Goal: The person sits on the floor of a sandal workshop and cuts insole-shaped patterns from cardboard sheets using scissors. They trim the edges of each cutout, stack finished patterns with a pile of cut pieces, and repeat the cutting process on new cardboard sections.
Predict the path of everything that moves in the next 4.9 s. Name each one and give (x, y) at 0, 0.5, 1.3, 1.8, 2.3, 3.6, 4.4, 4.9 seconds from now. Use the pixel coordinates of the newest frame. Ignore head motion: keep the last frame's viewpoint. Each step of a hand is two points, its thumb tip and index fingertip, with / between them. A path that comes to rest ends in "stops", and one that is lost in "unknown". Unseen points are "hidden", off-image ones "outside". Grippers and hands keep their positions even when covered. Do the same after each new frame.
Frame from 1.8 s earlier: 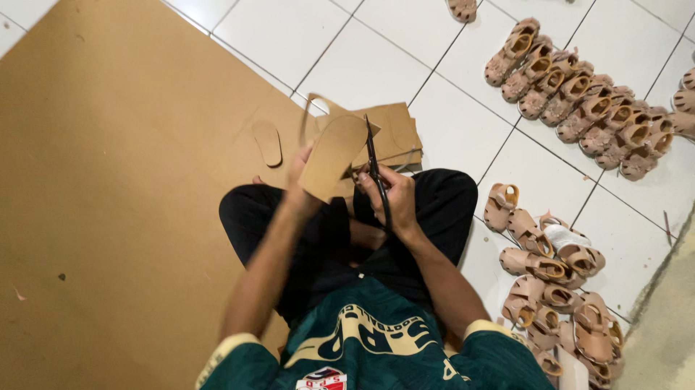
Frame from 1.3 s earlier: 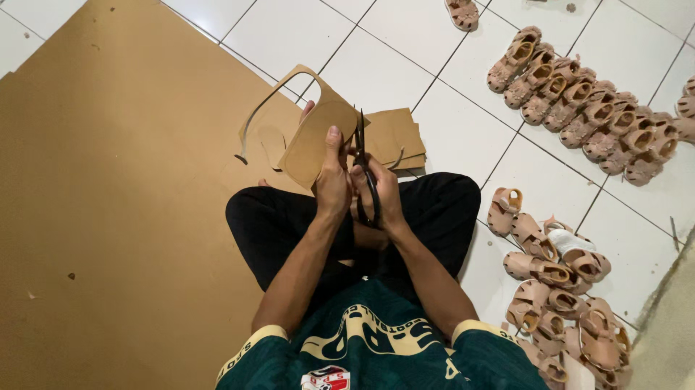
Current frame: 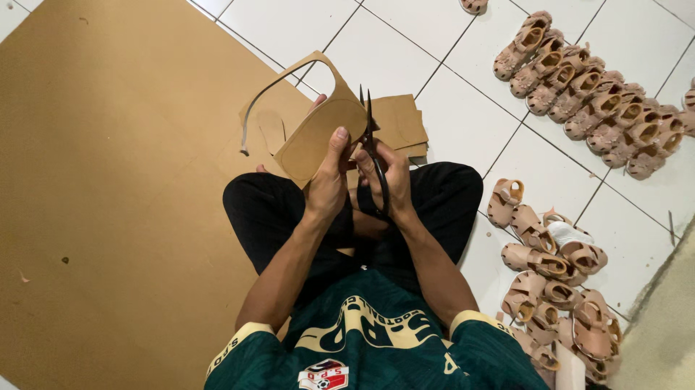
black scissors: (369, 147) (370, 151) (373, 156) (363, 150) (354, 154) (363, 153) (367, 156) (362, 159)
brown cardboard insole cutout: (319, 139) (315, 133) (314, 126) (310, 113) (299, 116) (308, 123) (308, 120) (307, 115)
left hand: (341, 131)/(327, 98) (340, 130)/(330, 97) (335, 129)/(333, 98) (335, 116)/(337, 117) (322, 119)/(325, 118) (333, 131)/(336, 131) (336, 129)/(338, 135) (327, 121)/(322, 117)
right hand: (357, 154)/(355, 160) (356, 157)/(353, 146) (357, 163)/(359, 156) (348, 156)/(351, 155) (343, 159)/(340, 142) (348, 159)/(350, 160) (352, 163)/(351, 158) (346, 166)/(349, 160)

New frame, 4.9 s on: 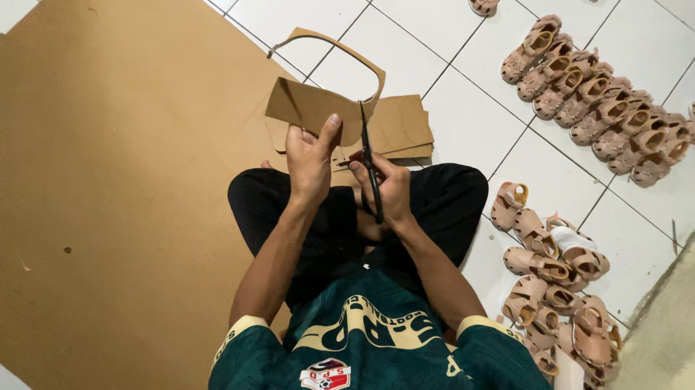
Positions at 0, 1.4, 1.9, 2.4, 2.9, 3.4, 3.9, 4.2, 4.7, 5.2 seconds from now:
black scissors: (367, 158) (375, 161) (373, 161) (368, 156) (370, 158) (374, 162) (370, 165) (377, 168) stops
brown cardboard insole cutout: (314, 112) (323, 108) (326, 106) (329, 111) (333, 114) (336, 117) (340, 126) (348, 133) (351, 137) (352, 147)
left hand: (334, 119)/(329, 115) (345, 124)/(345, 116) (341, 120)/(335, 102) (337, 123)/(330, 98) (342, 126)/(334, 98) (344, 130)/(335, 95) (342, 124)/(341, 104) (352, 132)/(351, 109) (354, 135)/(353, 112) (349, 120)/(350, 98)
right hand: (351, 164)/(354, 159) (361, 168)/(360, 163) (362, 169)/(360, 170) (355, 166)/(358, 168) (358, 167)/(359, 159) (360, 173)/(361, 167) (359, 175)/(362, 166) (362, 171)/(361, 149) (368, 174)/(365, 162) (362, 170)/(359, 155)

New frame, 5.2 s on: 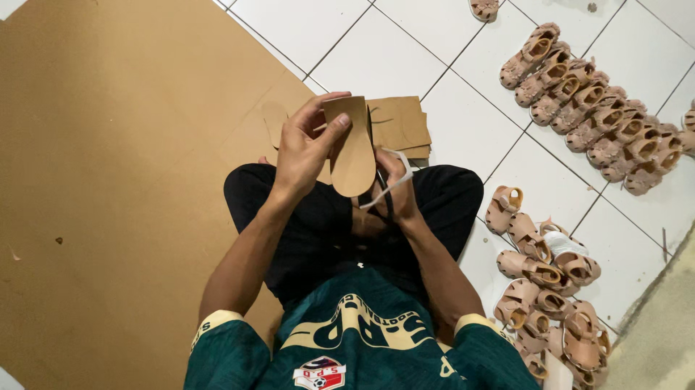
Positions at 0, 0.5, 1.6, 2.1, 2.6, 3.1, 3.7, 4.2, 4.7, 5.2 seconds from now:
black scissors: (377, 165) (378, 165) (379, 160) (379, 161) (378, 168) (361, 148) (364, 148) (368, 148) (373, 149) (375, 150)
brown cardboard insole cutout: (350, 145) (353, 154) (352, 167) (341, 165) (330, 157) (310, 130) (314, 136) (314, 132) (315, 127) (320, 131)
left hand: (348, 119)/(349, 96) (354, 126)/(358, 108) (360, 140)/(364, 139) (359, 141)/(359, 143) (342, 132)/(351, 121) (336, 114)/(327, 89) (343, 127)/(332, 100) (342, 125)/(335, 98) (346, 125)/(341, 95) (353, 132)/(348, 102)
right hand: (359, 169)/(357, 154) (366, 169)/(362, 153) (373, 171)/(368, 159) (369, 174)/(368, 169) (369, 179)/(367, 172) (349, 157)/(347, 148) (352, 154)/(349, 149) (356, 158)/(358, 164) (359, 159)/(354, 148) (362, 159)/(363, 160)

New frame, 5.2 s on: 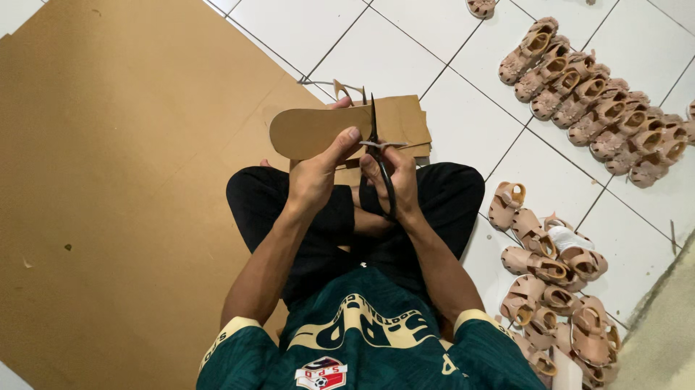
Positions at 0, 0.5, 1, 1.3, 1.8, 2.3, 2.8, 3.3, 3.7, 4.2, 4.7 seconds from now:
black scissors: (375, 149) (374, 149) (361, 151) (365, 145) (369, 147) (370, 148) (370, 152) (371, 157) (372, 160) (374, 162) (381, 167)
brown cardboard insole cutout: (319, 132) (317, 124) (306, 115) (312, 123) (313, 119) (312, 111) (313, 104) (314, 98) (316, 95) (319, 95) (307, 97)
left hand: (352, 132)/(347, 103) (349, 128)/(351, 128) (331, 114)/(333, 116) (341, 126)/(342, 128) (342, 126)/(340, 127) (343, 123)/(337, 127) (344, 123)/(338, 119) (345, 124)/(333, 121) (343, 121)/(333, 117) (343, 127)/(334, 125) (329, 125)/(325, 112)
right hand: (362, 159)/(363, 160) (362, 161)/(359, 151) (352, 161)/(351, 164) (354, 154)/(355, 159) (358, 158)/(360, 166) (358, 162)/(353, 153) (357, 166)/(355, 158) (357, 170)/(358, 163) (358, 175)/(362, 168) (363, 172)/(365, 170) (365, 177)/(367, 161)

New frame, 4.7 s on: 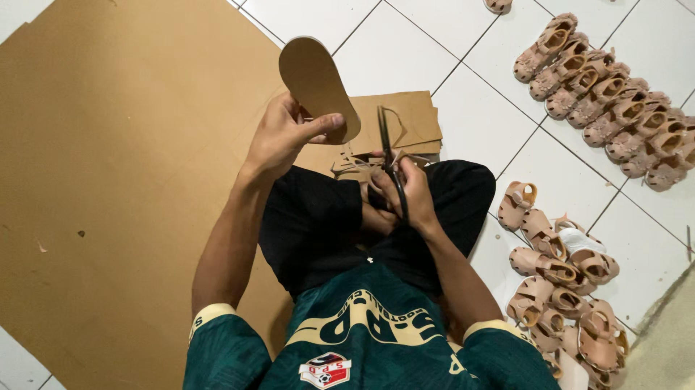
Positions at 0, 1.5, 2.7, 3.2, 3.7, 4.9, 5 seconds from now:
black scissors: (390, 163) (388, 172) (395, 176) (411, 141) (396, 162) (392, 178) (392, 179)
brown cardboard insole cutout: (318, 90) (312, 119) (311, 131) (338, 124) (347, 158) (346, 181) (343, 180)
left hand: (339, 118)/(336, 106) (338, 145)/(336, 134) (342, 151)/(340, 135) (345, 136)/(349, 137) (338, 137)/(338, 124) (346, 165)/(350, 148) (344, 165)/(350, 149)
right hand: (374, 173)/(376, 157) (374, 195)/(385, 159) (378, 202)/(391, 166) (386, 152)/(397, 139) (374, 175)/(384, 155) (377, 209)/(391, 169) (378, 209)/(390, 169)

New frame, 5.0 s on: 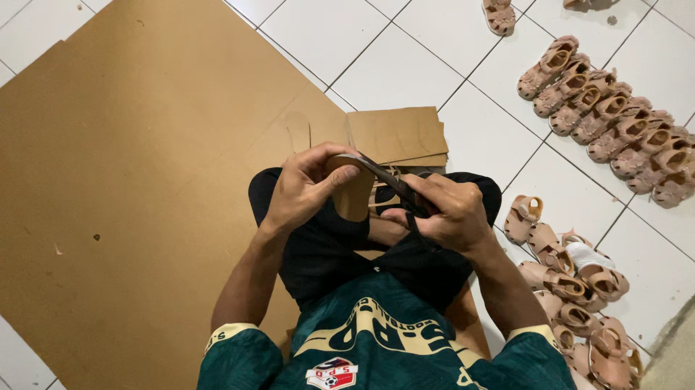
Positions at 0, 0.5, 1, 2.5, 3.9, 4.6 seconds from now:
black scissors: (400, 187) (416, 166) (415, 141) (403, 186) (407, 167) (401, 188)
brown cardboard insole cutout: (352, 187) (344, 176) (367, 166) (339, 172) (348, 170) (346, 189)
left hand: (353, 173)/(359, 158) (353, 155)/(347, 131) (375, 157)/(371, 136) (356, 172)/(359, 159) (353, 154)/(353, 140) (354, 179)/(358, 166)
right hand: (385, 217)/(397, 177) (395, 183)/(402, 167) (385, 161)/(397, 144) (399, 218)/(411, 183) (381, 179)/(395, 159) (391, 220)/(405, 180)

